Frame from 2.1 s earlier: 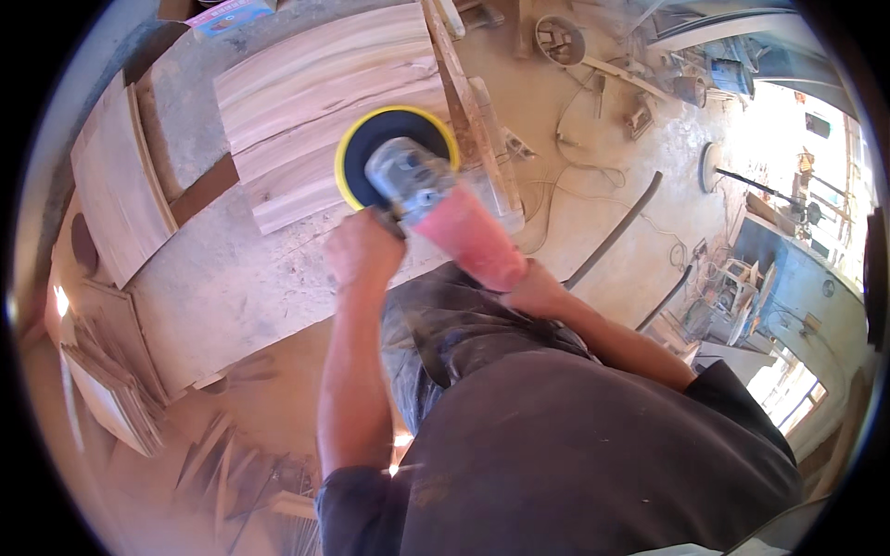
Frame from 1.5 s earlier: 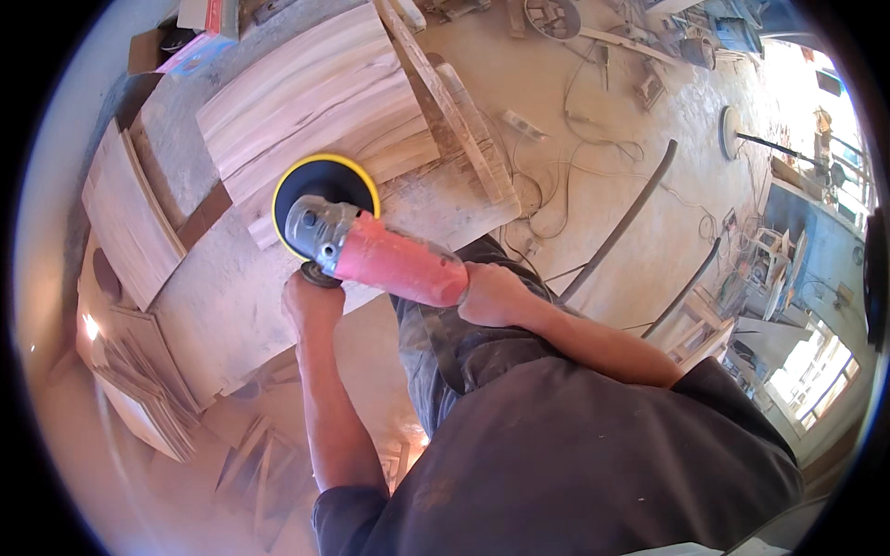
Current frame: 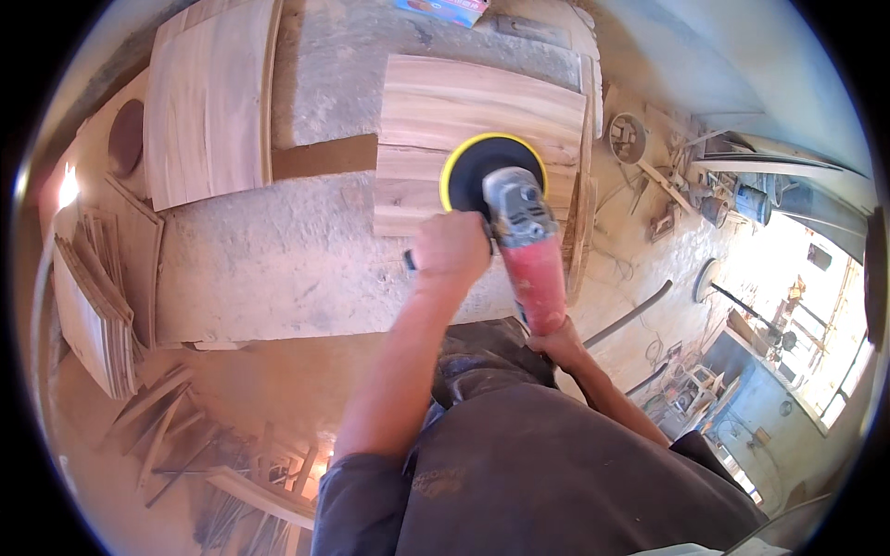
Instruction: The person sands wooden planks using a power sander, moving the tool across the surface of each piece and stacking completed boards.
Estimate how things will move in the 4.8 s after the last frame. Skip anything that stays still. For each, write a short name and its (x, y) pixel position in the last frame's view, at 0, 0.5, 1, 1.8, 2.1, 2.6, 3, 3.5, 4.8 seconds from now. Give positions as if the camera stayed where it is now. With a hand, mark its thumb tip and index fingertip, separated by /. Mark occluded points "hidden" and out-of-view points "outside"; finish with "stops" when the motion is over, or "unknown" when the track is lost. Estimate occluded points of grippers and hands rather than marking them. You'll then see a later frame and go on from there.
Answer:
red power sander with yellow-rimmed disc: (526, 236) (507, 208) (508, 199) (449, 130) (468, 133) (444, 131) (537, 168) (530, 163) (435, 125)
left hand: (471, 241)/(465, 236) (436, 209)/(433, 208) (443, 194)/(440, 194) (386, 133)/(381, 131) (403, 129)/(396, 125) (392, 134)/(381, 130) (496, 145)/(485, 137) (504, 150)/(492, 142) (384, 134)/(375, 131)
right hand: (531, 336)/(533, 332) (515, 314)/(521, 315) (510, 312)/(516, 312) (480, 261)/(485, 265) (483, 264)/(492, 269) (488, 249)/(482, 248) (530, 279)/(528, 274) (533, 281)/(531, 265) (493, 241)/(493, 251)

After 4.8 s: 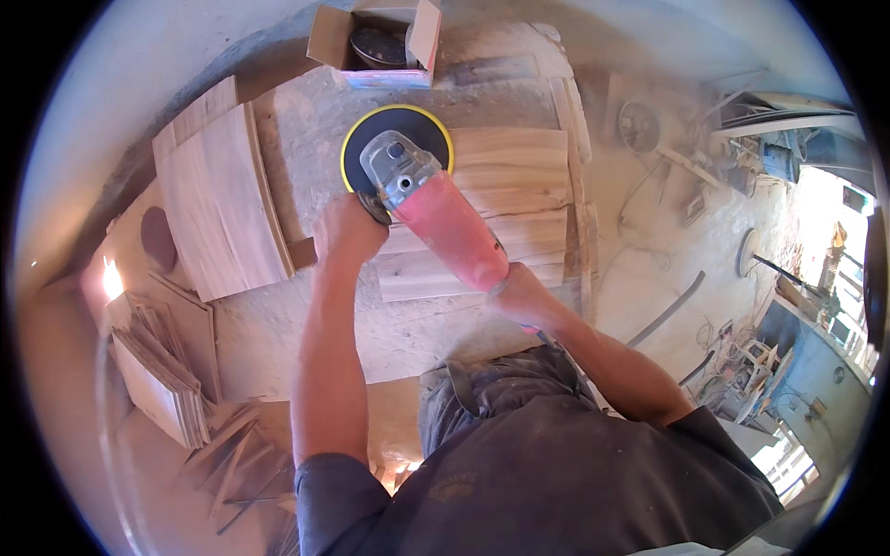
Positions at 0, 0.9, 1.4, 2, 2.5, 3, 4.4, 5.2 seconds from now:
red power sander with yellow-rimmed disc: (421, 197) (529, 230) (486, 269) (573, 266) (456, 289) (410, 312) (375, 344) (388, 435)
left hand: (378, 218)/(370, 213) (484, 234)/(472, 228) (453, 285)/(445, 275) (521, 263)/(516, 259) (413, 301)/(401, 292) (383, 337)/(376, 329) (336, 376)/(328, 370) (397, 469)/(399, 470)
right hand: (494, 295)/(498, 300) (549, 334)/(547, 323) (547, 350)/(537, 334) (564, 358)/(566, 355) (504, 372)/(508, 367) (485, 382)/(483, 370) (461, 393)/(463, 383) (520, 260)/(534, 243)

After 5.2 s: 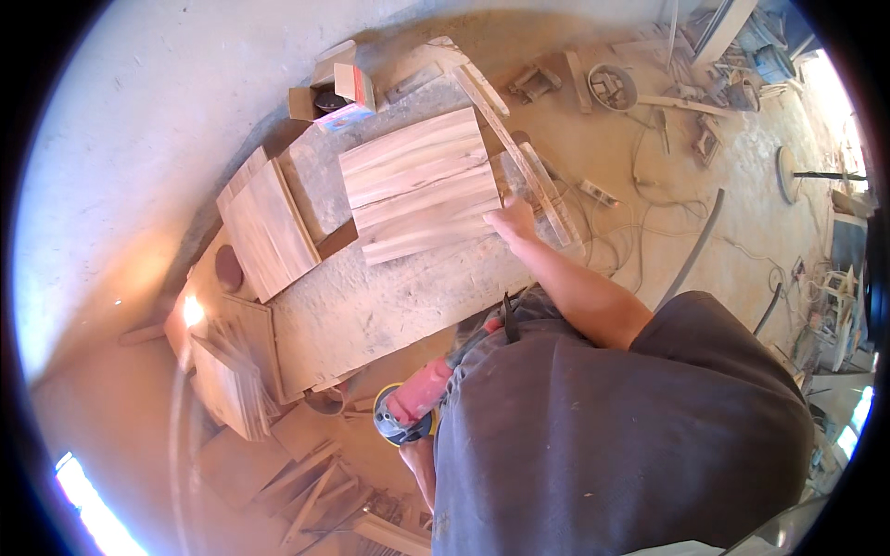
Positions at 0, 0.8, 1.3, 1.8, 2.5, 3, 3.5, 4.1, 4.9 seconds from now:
red power sander with yellow-rimmed disc: (413, 400) (411, 402) (423, 412) (429, 408) (427, 408) (427, 410) (402, 383) (461, 255) (480, 251)
wooden board with dark grain streaks: (420, 183) (421, 183) (372, 167) (417, 186) (422, 176) (431, 187) (442, 185) stops
left hand: (422, 435)/(426, 437) (430, 437)/(433, 439) (445, 439)/(449, 442) (450, 442)/(452, 445) (440, 446)/(441, 452) (434, 446)/(434, 451) (398, 418)/(396, 414) (435, 283)/(431, 281) (444, 279)/(442, 278)
right hand: (491, 214)/(504, 200) (467, 158)/(473, 156) (401, 150)/(401, 131) (473, 181)/(449, 187) (464, 152)/(458, 117) (393, 171)/(387, 140) (450, 326)/(432, 308) (540, 301)/(541, 291) (552, 305)/(552, 292)

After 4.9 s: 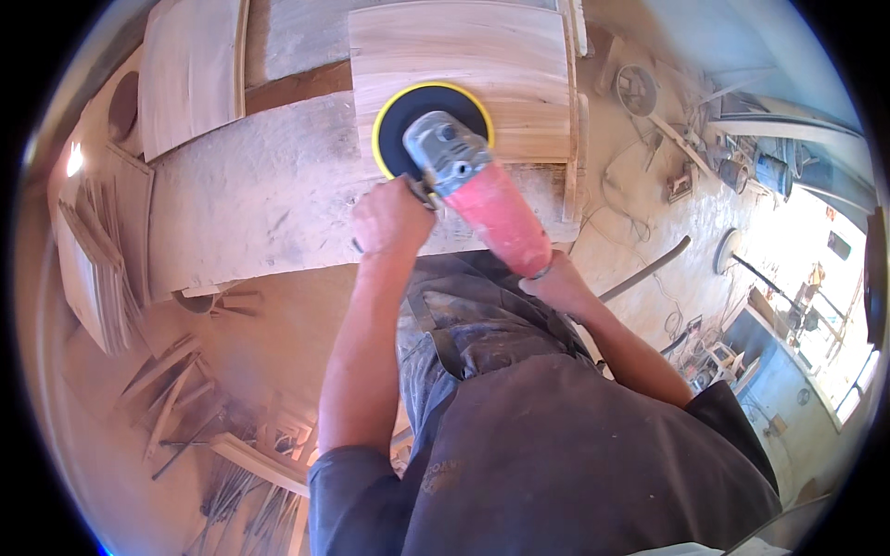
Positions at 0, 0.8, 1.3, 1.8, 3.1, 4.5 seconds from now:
red power sander with yellow-rimmed disc: (470, 183) (434, 219) (566, 223) (478, 193) (498, 63) (313, 349)
left hand: (413, 202)/(407, 199) (395, 234)/(383, 234) (524, 216)/(514, 209) (434, 197)/(422, 190) (441, 56)/(430, 54) (314, 398)/(312, 401)
right hand: (525, 281)/(525, 264) (507, 291)/(505, 277) (564, 314)/(566, 308) (528, 281)/(526, 267) (509, 191)/(517, 194) (499, 143)/(549, 120)

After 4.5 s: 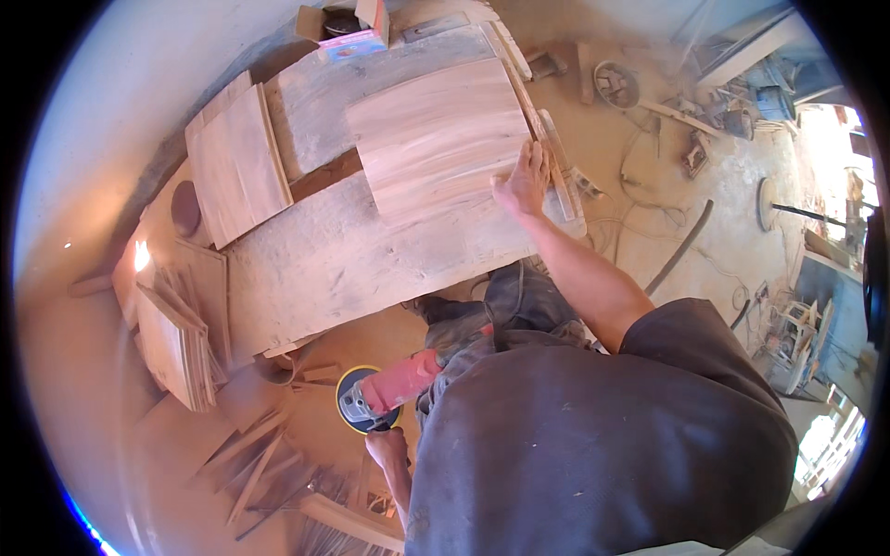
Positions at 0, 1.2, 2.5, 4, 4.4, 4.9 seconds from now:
red power sander with yellow-rimmed disc: (387, 389) (359, 416) (357, 419) (364, 402) (361, 409) (367, 396)
wooden board with dark grain streaks: (442, 143) (394, 167) (240, 175) (225, 167) stops
pale wooden board with knots: (164, 347) (164, 347) (164, 347) (199, 320) (380, 198) (449, 141)
left hand: (392, 432)/(391, 436) (375, 450)/(375, 451) (379, 443)/(383, 445) (378, 426)/(382, 427) (356, 414)/(358, 417) (362, 407)/(362, 409)
right hand: (497, 177)/(528, 143) (476, 115)/(484, 107) (319, 161)/(320, 140) (245, 285)/(245, 266) (481, 205)/(479, 179) (503, 183)/(505, 143)

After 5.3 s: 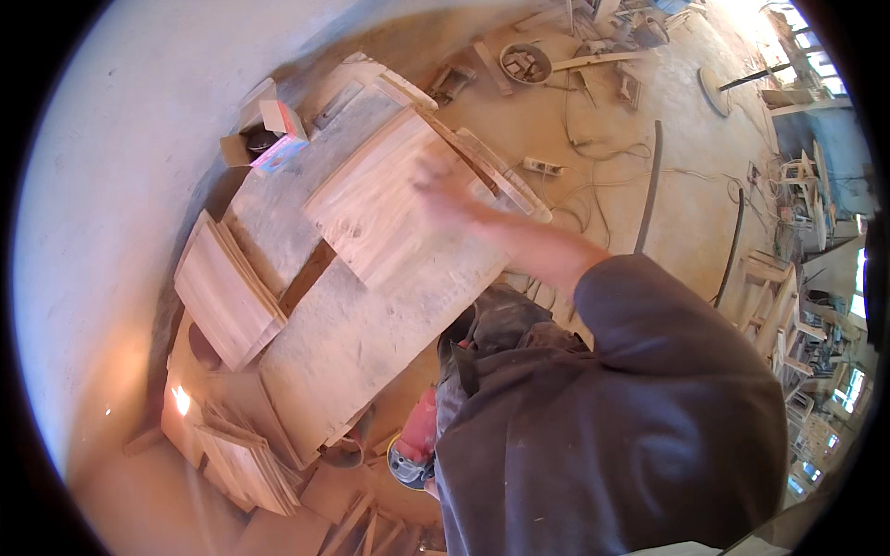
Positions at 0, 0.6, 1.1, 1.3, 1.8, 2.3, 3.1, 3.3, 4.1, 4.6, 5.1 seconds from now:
red power sander with yellow-rimmed disc: (416, 441) (385, 439) (364, 426) (362, 428) (356, 391) (433, 250) (493, 155) (461, 174) (376, 214) (372, 217) (438, 176)
left hand: (408, 444)/(408, 447) (380, 430)/(381, 431) (367, 423)/(368, 423) (372, 437)/(372, 437) (354, 431)/(351, 430) (397, 288)/(398, 284) (454, 184)/(451, 183) (422, 201)/(420, 205) (349, 250)/(347, 251) (342, 251)/(341, 253) (398, 199)/(395, 201)
right hand: (420, 214)/(406, 180) (382, 303)/(367, 283) (393, 311)/(370, 288) (392, 311)/(365, 289) (432, 386)/(418, 371) (506, 290)/(507, 275) (558, 218)/(564, 217) (533, 226)/(538, 222) (463, 256)/(469, 252) (456, 261)/(462, 257) (507, 235)/(506, 227)

